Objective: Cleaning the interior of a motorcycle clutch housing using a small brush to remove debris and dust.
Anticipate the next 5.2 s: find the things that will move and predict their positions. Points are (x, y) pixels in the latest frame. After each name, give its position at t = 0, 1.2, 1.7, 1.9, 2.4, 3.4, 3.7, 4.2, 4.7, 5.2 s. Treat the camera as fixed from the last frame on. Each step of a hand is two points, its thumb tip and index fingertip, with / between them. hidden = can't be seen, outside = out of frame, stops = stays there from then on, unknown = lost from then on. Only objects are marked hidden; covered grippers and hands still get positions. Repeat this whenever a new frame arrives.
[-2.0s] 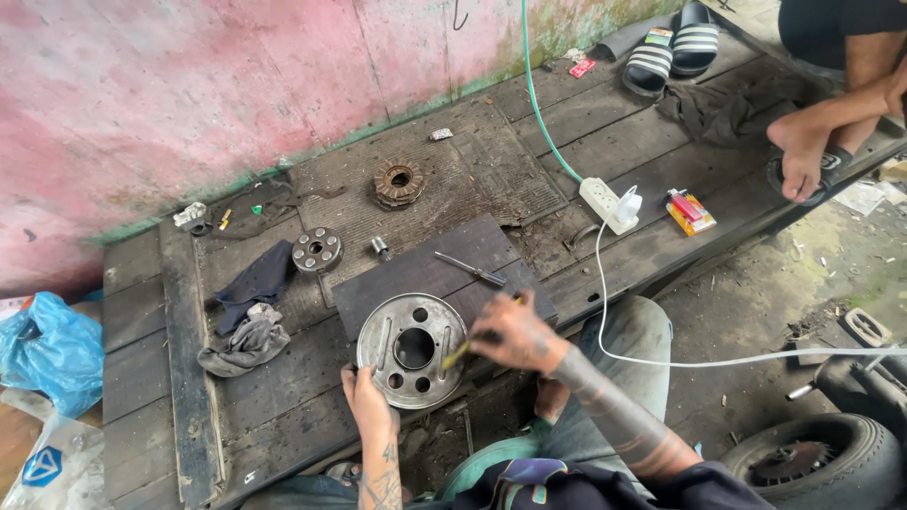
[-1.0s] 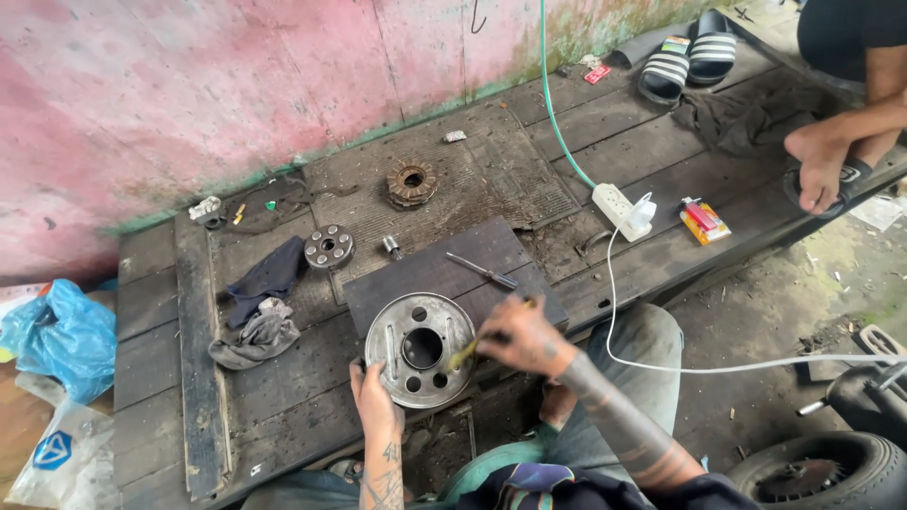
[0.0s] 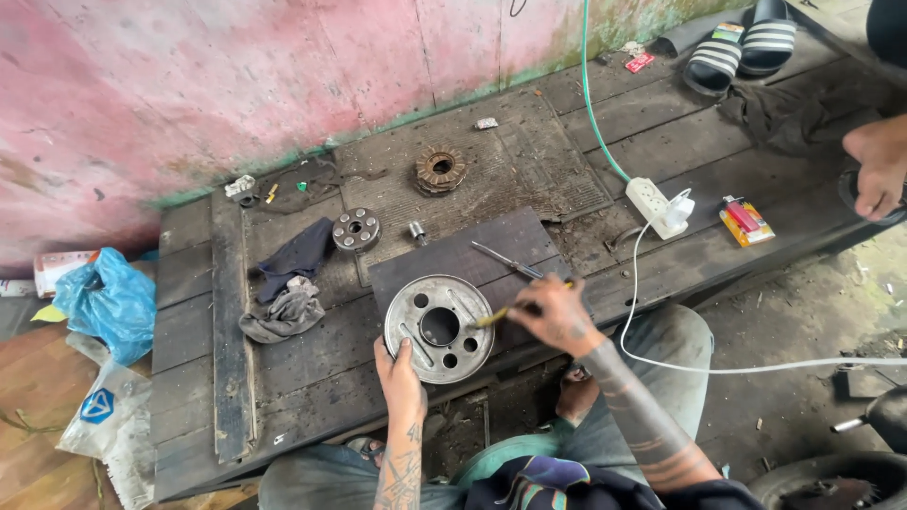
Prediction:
left hand: (402, 339)/(393, 326) (400, 343)/(389, 330) (405, 343)/(398, 329) (405, 343)/(396, 331) (403, 342)/(392, 331) (400, 344)/(385, 335) (401, 344)/(383, 338) (400, 345)/(383, 339) (397, 345)/(378, 345) (400, 344)/(381, 337)
right hand: (509, 317)/(510, 307) (509, 316)/(512, 312) (520, 309)/(527, 305) (507, 328)/(507, 317) (511, 319)/(511, 310) (510, 309)/(514, 303) (506, 318)/(506, 309) (499, 327)/(499, 321) stops

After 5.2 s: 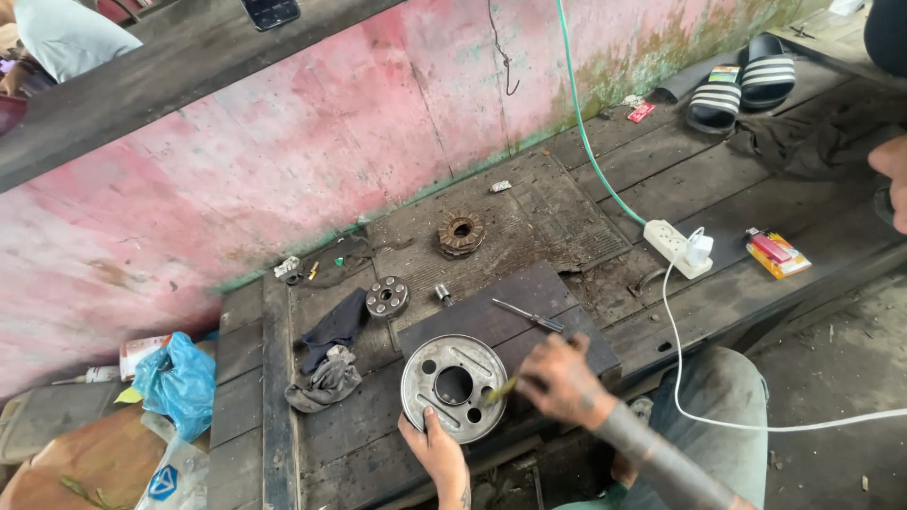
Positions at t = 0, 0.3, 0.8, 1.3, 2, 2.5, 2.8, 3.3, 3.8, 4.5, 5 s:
small yellow brush: (520, 380) (509, 406) (514, 398) (538, 354) (527, 371) (555, 346) (512, 406) (515, 409) (508, 419) (517, 404) (512, 418)
left hand: (424, 409)/(408, 404) (426, 412)/(405, 404) (427, 410)/(407, 404) (434, 407)/(405, 401) (416, 398)/(407, 415) (400, 400)/(427, 387) (411, 408)/(425, 393) (403, 408)/(421, 393) (404, 415)/(420, 395) (407, 420)/(421, 401) (410, 413)/(422, 401)
right hand: (517, 386)/(520, 383) (507, 415)/(509, 410) (510, 406)/(513, 401) (533, 361)/(538, 358) (526, 375)/(524, 365) (552, 351)/(548, 348) (511, 410)/(513, 405) (514, 418)/(520, 408) (507, 429)/(508, 415) (510, 412)/(515, 406) (508, 422)/(511, 415)

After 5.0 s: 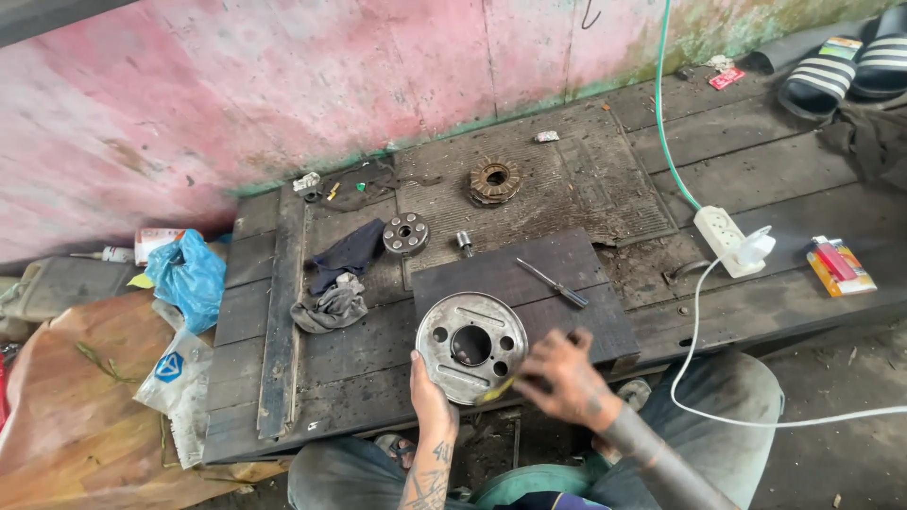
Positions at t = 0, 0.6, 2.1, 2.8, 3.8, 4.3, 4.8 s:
small yellow brush: (516, 381) (533, 343) (543, 339) (535, 343) (461, 353) (478, 303) (480, 299)
right hand: (511, 385)/(515, 378) (529, 350)/(535, 343) (541, 345)/(548, 335) (527, 350)/(537, 345) (459, 356)/(470, 351) (474, 309)/(486, 304) (476, 307)/(484, 299)

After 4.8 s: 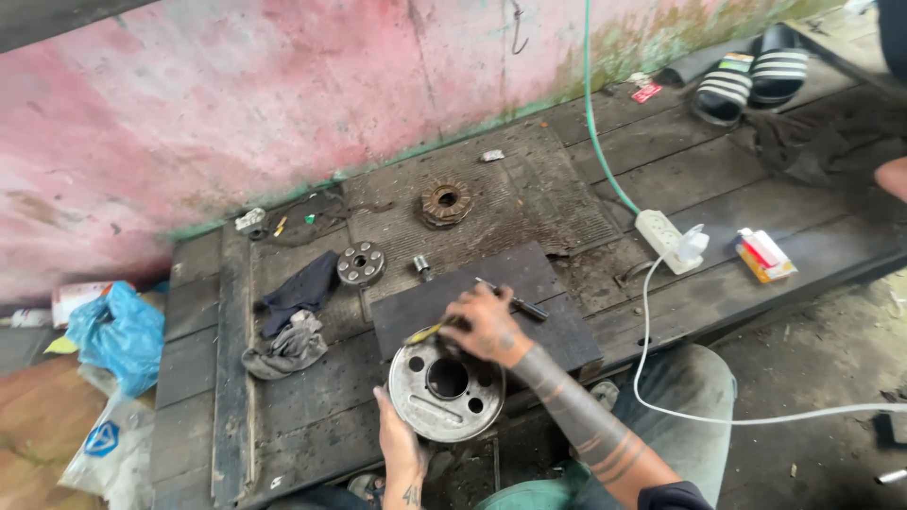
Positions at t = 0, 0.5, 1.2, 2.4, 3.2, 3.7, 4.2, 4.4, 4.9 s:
small yellow brush: (444, 326) (443, 325) (419, 363) (430, 352) (427, 355) (438, 330) stops
left hand: (376, 390)/(402, 371) (371, 389)/(398, 373) (360, 394)/(385, 382) (356, 389)/(391, 370) (360, 386)/(392, 370) (359, 394)/(400, 369) (359, 396)/(396, 375) (355, 398)/(399, 373) (356, 394)/(407, 362)
right hand: (441, 335)/(448, 326) (438, 334)/(443, 326) (417, 373)/(418, 363) (425, 363)/(431, 353) (423, 368)/(430, 355) (433, 337)/(442, 326) (440, 335)/(447, 328) (438, 337)/(444, 331) (438, 331)/(452, 328)

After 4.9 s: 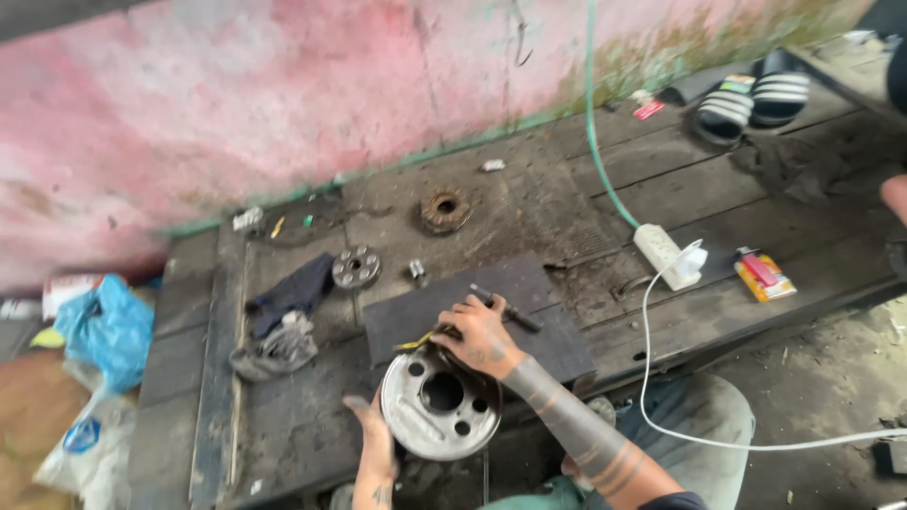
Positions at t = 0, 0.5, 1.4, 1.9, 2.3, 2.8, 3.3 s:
round metal clutch housing: (441, 399) (430, 393) (432, 400) (443, 408) (442, 397) (439, 398) (422, 370)
small yellow brush: (434, 334) (430, 350) (506, 410) (461, 343) (518, 383) (469, 342) (566, 385)
left hand: (345, 398)/(399, 368) (319, 398)/(381, 383) (374, 382)/(392, 377) (384, 401)/(403, 383) (388, 402)/(389, 389) (391, 404)/(385, 391) (434, 403)/(464, 380)
right hand: (432, 337)/(446, 335) (434, 361)/(441, 350) (501, 420)/(512, 415) (463, 346)/(467, 341) (520, 394)/(533, 393) (467, 348)/(474, 347) (564, 382)/(572, 385)

